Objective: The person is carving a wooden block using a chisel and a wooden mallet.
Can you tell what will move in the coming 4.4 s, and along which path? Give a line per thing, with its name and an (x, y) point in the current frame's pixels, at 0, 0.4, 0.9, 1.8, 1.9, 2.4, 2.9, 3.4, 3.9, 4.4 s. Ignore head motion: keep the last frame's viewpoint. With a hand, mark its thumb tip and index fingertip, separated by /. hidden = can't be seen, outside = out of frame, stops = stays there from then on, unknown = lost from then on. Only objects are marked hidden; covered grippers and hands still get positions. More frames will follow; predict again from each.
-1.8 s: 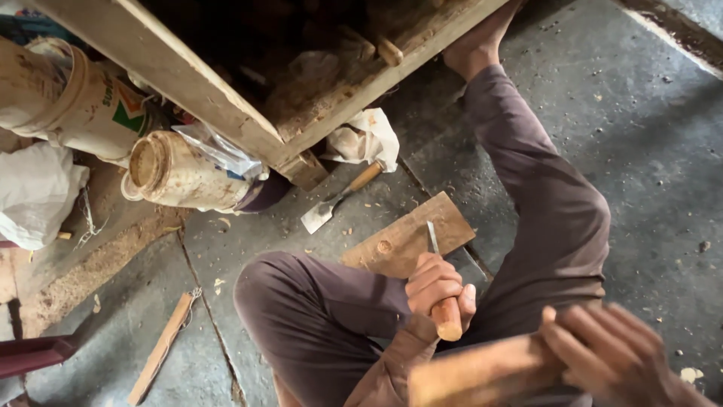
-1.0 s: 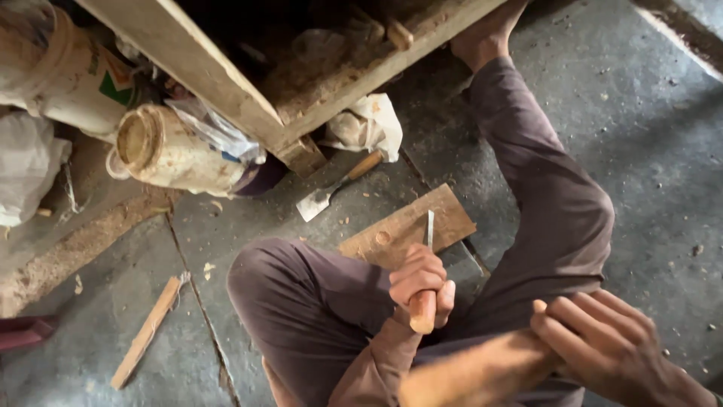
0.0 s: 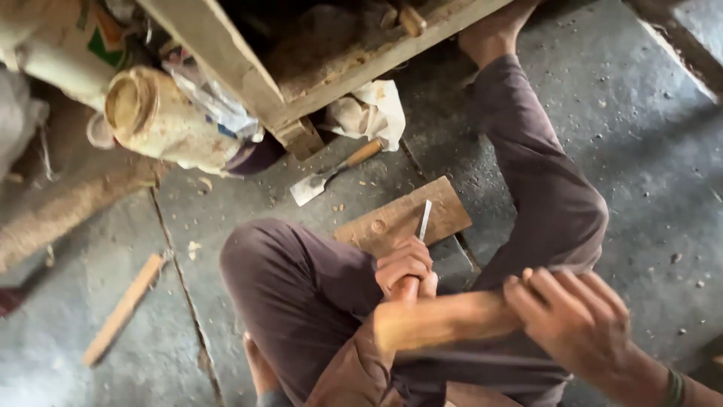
narrow chisel with wooden handle: (411, 269) (409, 263) (451, 117) (491, 98) (493, 100) (484, 104) (480, 104) (437, 108) (414, 136) (393, 141)
wooden mallet: (463, 318) (472, 322) (609, 196) (622, 248) (621, 262) (625, 260) (614, 229) (611, 213) (605, 210) (608, 215)
left hand: (435, 268)/(424, 271) (434, 264)/(422, 264) (490, 109)/(476, 113) (526, 98)/(507, 111) (528, 98)/(511, 110) (512, 111)/(497, 122) (508, 106)/(491, 114) (472, 101)/(460, 110) (448, 128)/(437, 141) (420, 123)/(411, 133)
right hand: (525, 296)/(512, 280) (538, 305)/(523, 285) (570, 250)/(578, 246) (578, 290)/(587, 291) (579, 304)/(587, 309) (576, 299)/(587, 307) (570, 271)/(576, 267) (567, 256)/(573, 252) (563, 252)/(570, 249) (566, 258)/(573, 254)

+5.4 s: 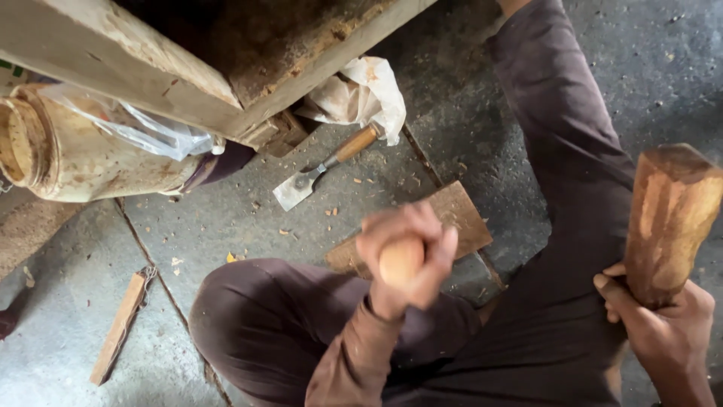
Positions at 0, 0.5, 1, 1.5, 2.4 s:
narrow chisel with wooden handle: (401, 258) (429, 316) (483, 164) (411, 168) (372, 175)
wooden mallet: (669, 232) (657, 232) (674, 217) (616, 216) (638, 170)
left hand: (449, 230)/(432, 241) (481, 300)/(460, 301) (536, 161)/(498, 184) (453, 167)/(432, 180) (407, 154)/(396, 157)
right hand: (601, 280)/(609, 274) (601, 282)/(615, 274) (614, 293)/(619, 265) (613, 311)/(644, 269) (638, 278)/(639, 272)

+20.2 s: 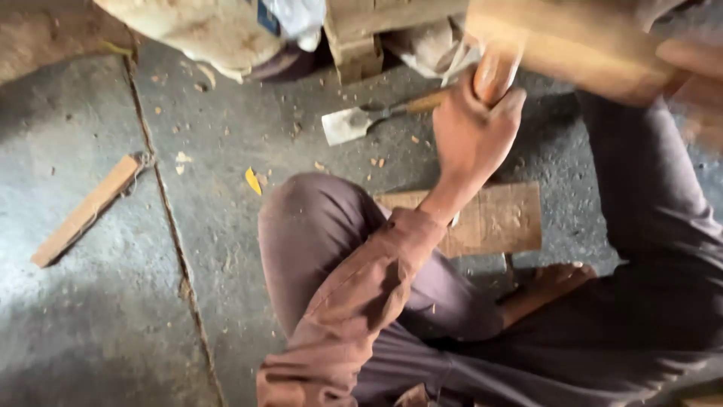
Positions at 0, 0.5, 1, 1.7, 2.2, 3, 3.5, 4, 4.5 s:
narrow chisel with wooden handle: (486, 99) (494, 96) (475, 115) (486, 128) (478, 121) (483, 130) (484, 130) (480, 142) (473, 133)
wooden mallet: hidden hidden (621, 47) (648, 74) (679, 2) (682, 0) (633, 80) (617, 99) (622, 95)
left hand: (513, 98)/(495, 89) (521, 93)/(499, 83) (509, 101)/(486, 102) (512, 108)/(495, 113) (506, 106)/(489, 117) (513, 112)/(497, 107) (513, 109)/(496, 111) (511, 111)/(496, 107) (504, 107)/(487, 107)

